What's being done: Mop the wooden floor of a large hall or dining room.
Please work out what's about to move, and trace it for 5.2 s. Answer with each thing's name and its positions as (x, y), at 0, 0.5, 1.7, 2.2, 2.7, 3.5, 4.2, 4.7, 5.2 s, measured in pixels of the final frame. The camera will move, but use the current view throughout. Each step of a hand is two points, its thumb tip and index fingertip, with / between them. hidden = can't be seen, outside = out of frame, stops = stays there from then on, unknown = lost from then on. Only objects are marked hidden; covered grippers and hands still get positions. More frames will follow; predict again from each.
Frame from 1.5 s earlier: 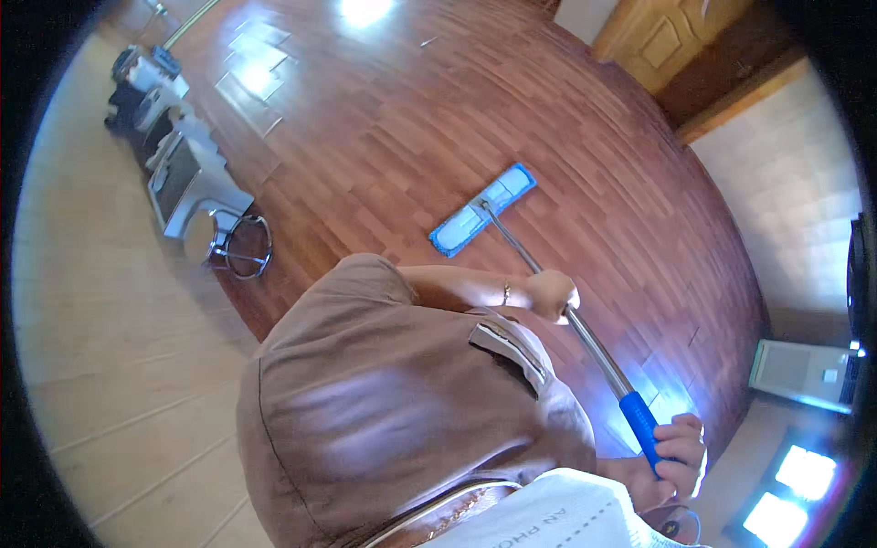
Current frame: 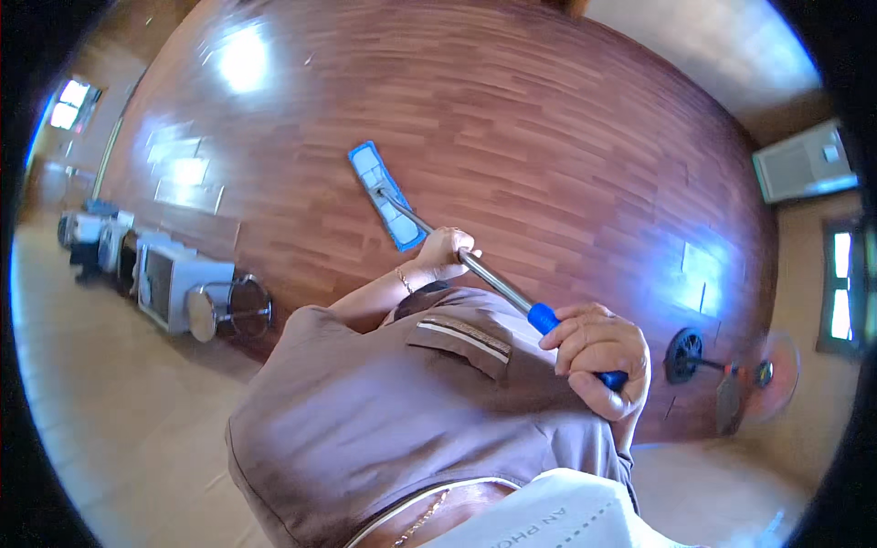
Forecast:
blue flat mop with metal handle: (469, 259) (624, 317) (608, 457) (633, 386) (576, 312) (365, 236) (502, 212) (452, 246) (394, 248)
left hand: (478, 255)/(458, 256) (594, 328)/(586, 309) (585, 437)/(585, 438) (608, 376)/(612, 374) (561, 308)/(558, 301) (382, 231)/(370, 238) (505, 207)/(492, 204) (463, 371)/(425, 296) (300, 327)/(290, 324)
right hand: (575, 377)/(577, 376) (646, 463)/(653, 461) outside/(578, 538) (635, 517)/(637, 500) (669, 457)/(656, 425) (447, 263)/(442, 260) (617, 340)/(600, 310) (443, 262)/(439, 240) (404, 240)/(411, 229)

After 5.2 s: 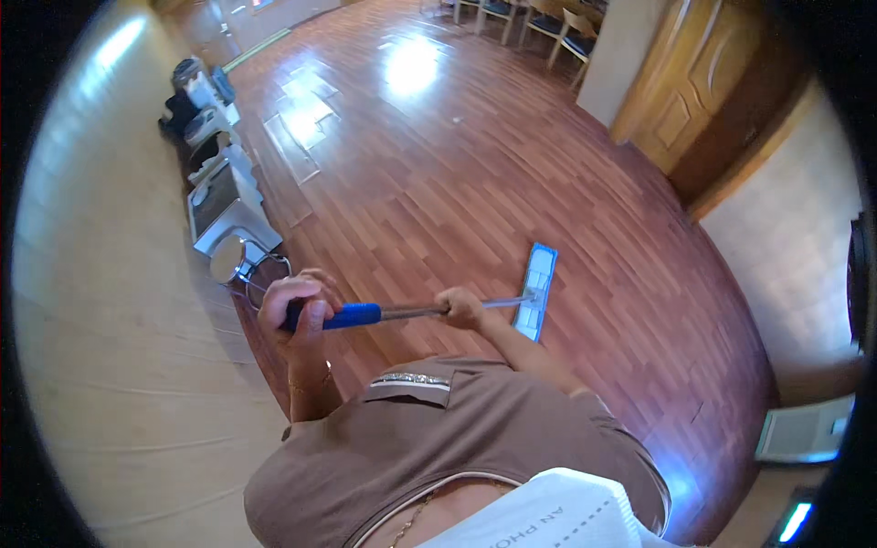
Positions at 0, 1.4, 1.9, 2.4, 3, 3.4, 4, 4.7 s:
blue flat mop with metal handle: (428, 311) (642, 467) (661, 452) (662, 366) (555, 261) (563, 251) (671, 329) (706, 389)
left hand: (319, 298)/(314, 288) (655, 466)/(661, 464) (665, 461)/(674, 461) (673, 421)/(679, 412) (593, 344)/(595, 309) (564, 305)/(565, 278) (670, 331)/(679, 321) (723, 373)/(726, 368)
right hand: (435, 315)/(447, 310) (623, 460)/(619, 474) (641, 441)/(641, 452) (626, 352)/(630, 362) (503, 274)/(508, 272) (524, 263)/(526, 262) (645, 333)/(649, 335) (678, 390)/(681, 398)

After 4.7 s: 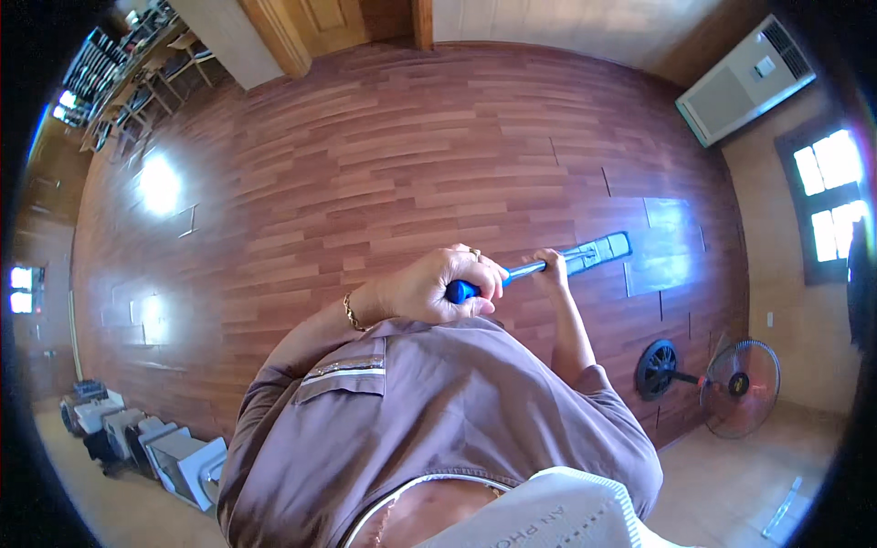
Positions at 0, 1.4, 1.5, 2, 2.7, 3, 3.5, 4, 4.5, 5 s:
blue flat mop with metal handle: (534, 267) (328, 205) (352, 198) (320, 228) (246, 373) (259, 391) (238, 312) (307, 236) (319, 255) (281, 244)
left hand: (488, 314)/(485, 304) (399, 201)/(386, 190) (398, 204)/(387, 197) (375, 225)/(365, 221) (279, 358)/(279, 364) (286, 380)/(287, 387) (280, 310)/(276, 314) (363, 235)/(353, 232) (395, 240)/(390, 236) (311, 232)/(308, 230)
right hand: (523, 259)/(537, 263) (490, 124)/(465, 91) (460, 151)/(443, 115) (351, 231)/(374, 202) (235, 342)/(233, 335) (240, 355)/(242, 350) (229, 259)/(226, 255) (320, 310)/(328, 286) (397, 347)/(409, 328) (319, 293)/(313, 290)

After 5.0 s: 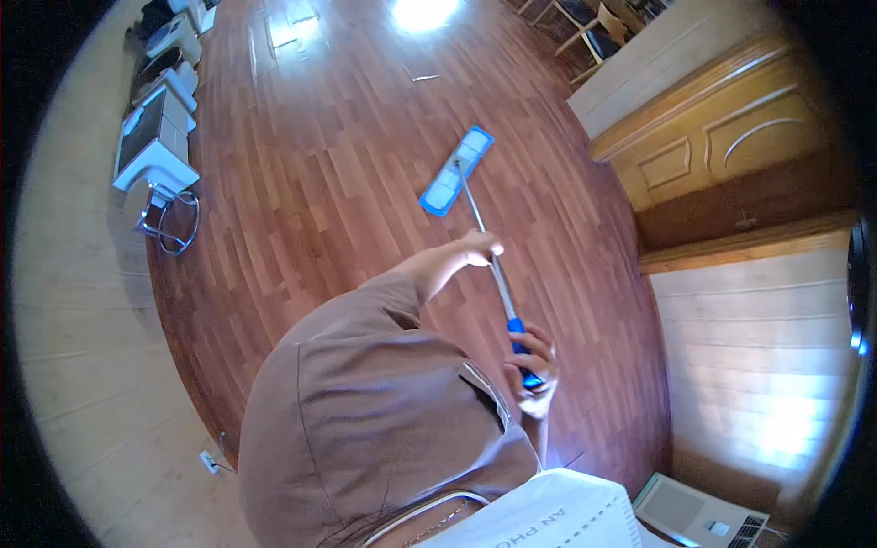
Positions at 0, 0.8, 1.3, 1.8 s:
blue flat mop with metal handle: (492, 258) (384, 265) (399, 276) (530, 272)
left hand: (488, 259)/(488, 255) (370, 260)/(365, 261) (385, 273)/(376, 274) (491, 267)/(486, 264)
right hand: (506, 365)/(510, 361) (499, 324)/(497, 320) (531, 327)/(525, 320) (649, 354)/(653, 345)

